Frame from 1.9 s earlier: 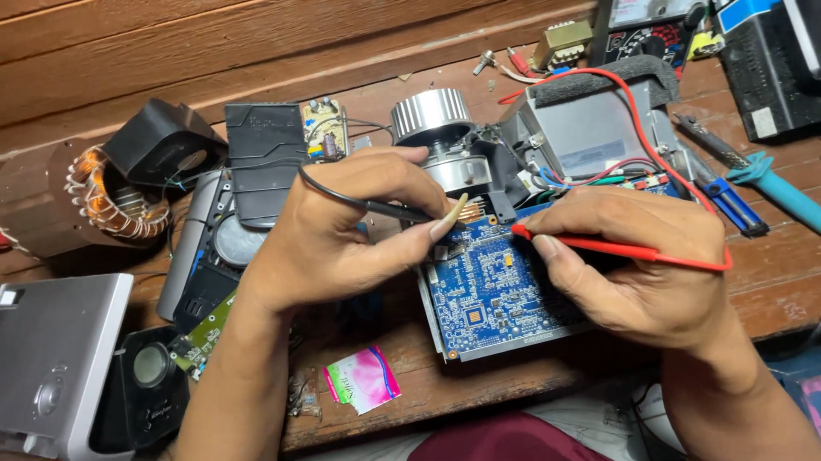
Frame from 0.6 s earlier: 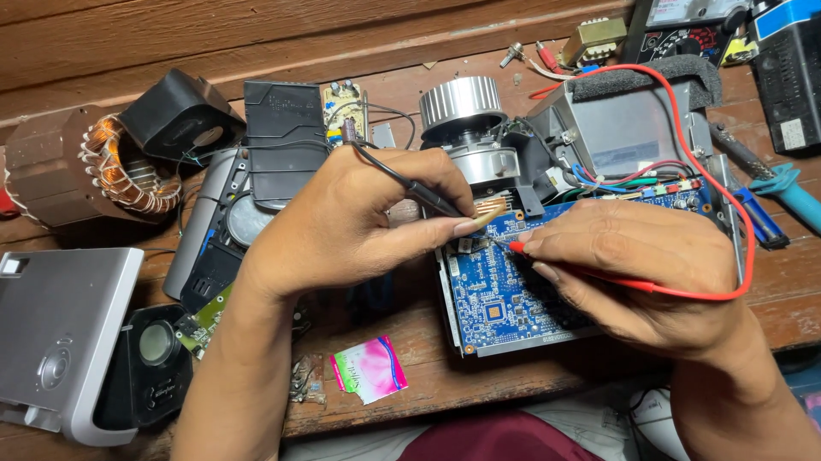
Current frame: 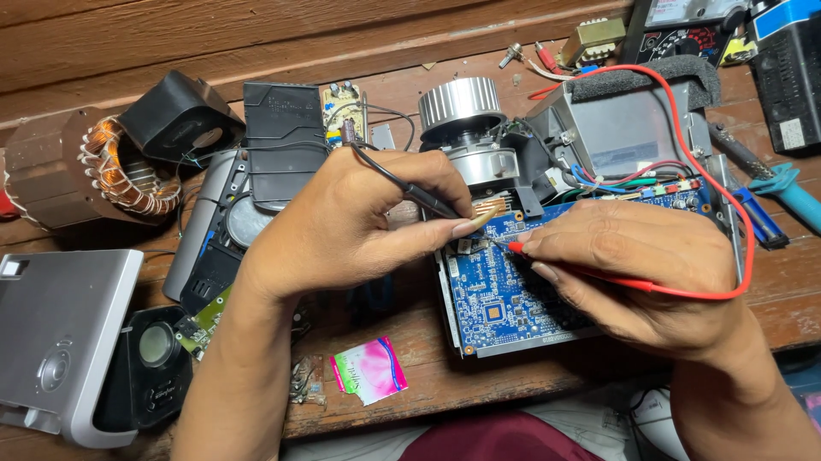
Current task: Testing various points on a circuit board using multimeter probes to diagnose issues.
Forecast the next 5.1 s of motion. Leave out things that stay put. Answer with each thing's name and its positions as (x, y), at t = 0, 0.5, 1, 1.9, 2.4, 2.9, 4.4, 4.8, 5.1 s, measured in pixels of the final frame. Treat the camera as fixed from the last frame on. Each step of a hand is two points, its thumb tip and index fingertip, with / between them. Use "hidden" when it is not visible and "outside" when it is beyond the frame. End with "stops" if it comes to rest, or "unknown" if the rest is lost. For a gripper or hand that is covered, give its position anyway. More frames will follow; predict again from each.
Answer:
red multimeter probe: (584, 269) (583, 270) (586, 268) (572, 270) (568, 270) (570, 271) (564, 255) stops
left hand: (469, 229)/(465, 218) (471, 229)/(465, 218) (473, 227)/(469, 218) (457, 217)/(452, 203) (461, 220)/(457, 211) (467, 224)/(461, 211) (460, 219)/(457, 207) stops
right hand: (543, 267)/(526, 258) (544, 268)/(526, 256) (551, 267)/(533, 253) (542, 275)/(517, 254) (538, 276)/(513, 254) (536, 274)/(513, 255) (531, 256)/(507, 241) stops

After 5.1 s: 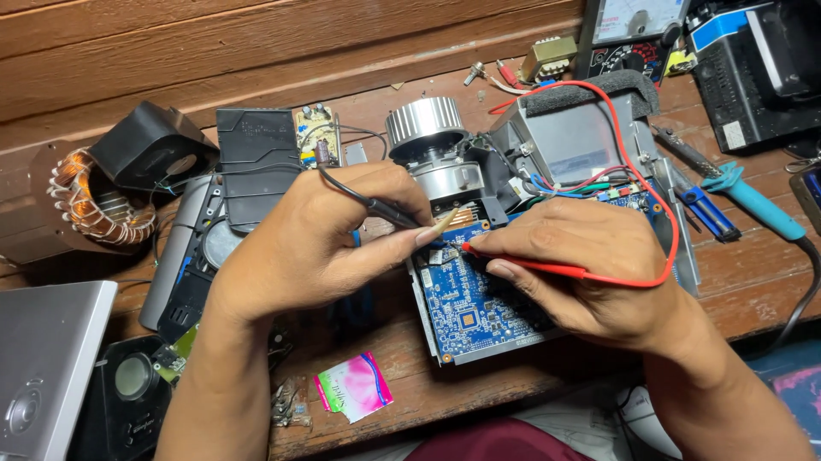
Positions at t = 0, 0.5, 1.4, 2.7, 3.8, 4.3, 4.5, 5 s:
red multimeter probe: (526, 262) (525, 263) (625, 285) (574, 298) stops
black multimeter probe: (396, 215) (398, 215) (389, 286) (425, 321) stops
left hand: (429, 233)/(426, 224) (428, 232)/(426, 221) (431, 275)/(421, 264) (455, 303)/(444, 308) (454, 305)/(447, 304) stops
right hand: (496, 267)/(475, 251) (496, 265)/(475, 249) (575, 271)/(563, 257) (525, 290)/(515, 280) (530, 298)/(515, 282) (534, 298)/(519, 284) (531, 297)/(518, 284) (530, 297)/(513, 278)

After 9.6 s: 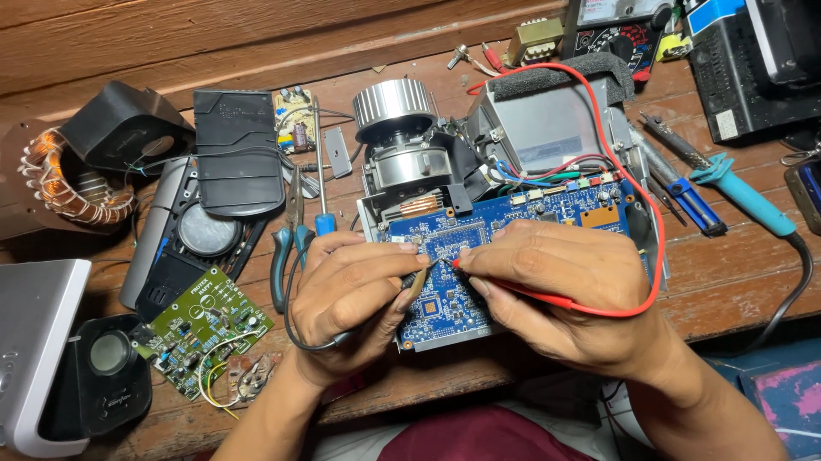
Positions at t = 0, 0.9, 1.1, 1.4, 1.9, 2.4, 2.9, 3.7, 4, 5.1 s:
red multimeter probe: (514, 286) (514, 287) (515, 287) (515, 287) (513, 286) (514, 286) (514, 286) (514, 286) (514, 286) (498, 294)
black multimeter probe: (382, 303) (382, 304) (383, 304) (383, 304) (381, 305) (381, 304) (382, 304) (381, 306) (375, 306) (362, 311)
left hand: (409, 291)/(397, 293) (409, 292)/(397, 292) (408, 292)/(398, 292) (409, 291)/(397, 293) (409, 291)/(396, 294) (408, 291)/(397, 293) (409, 293)/(400, 292) (408, 291)/(397, 293) (400, 297)/(387, 294) (391, 299)/(380, 290)
right hand: (475, 286)/(463, 270) (476, 284)/(464, 268) (476, 284)/(464, 268) (477, 285)/(465, 269) (476, 283)/(463, 268) (478, 285)/(463, 267) (478, 284)/(463, 267) (476, 285)/(462, 268) (476, 283)/(461, 266) (465, 295)/(448, 277)

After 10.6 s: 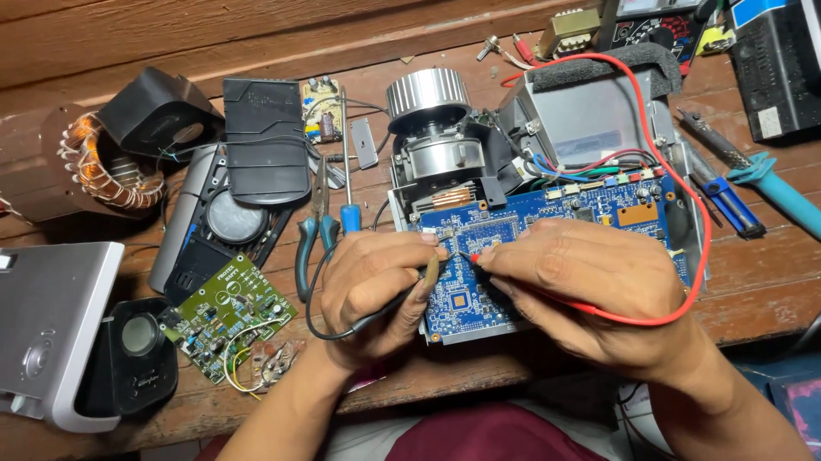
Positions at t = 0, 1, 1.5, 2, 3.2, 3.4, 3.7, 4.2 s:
red multimeter probe: (535, 286) (535, 285) (534, 285) (569, 293) (728, 242) (724, 239) (719, 224) (709, 204)
right hand: (502, 287)/(484, 270) (500, 286)/(484, 268) (500, 287)/(484, 265) (534, 289)/(515, 270) (671, 227)/(660, 216) (669, 221)/(656, 213) (665, 219)/(651, 212) (663, 210)/(648, 211)

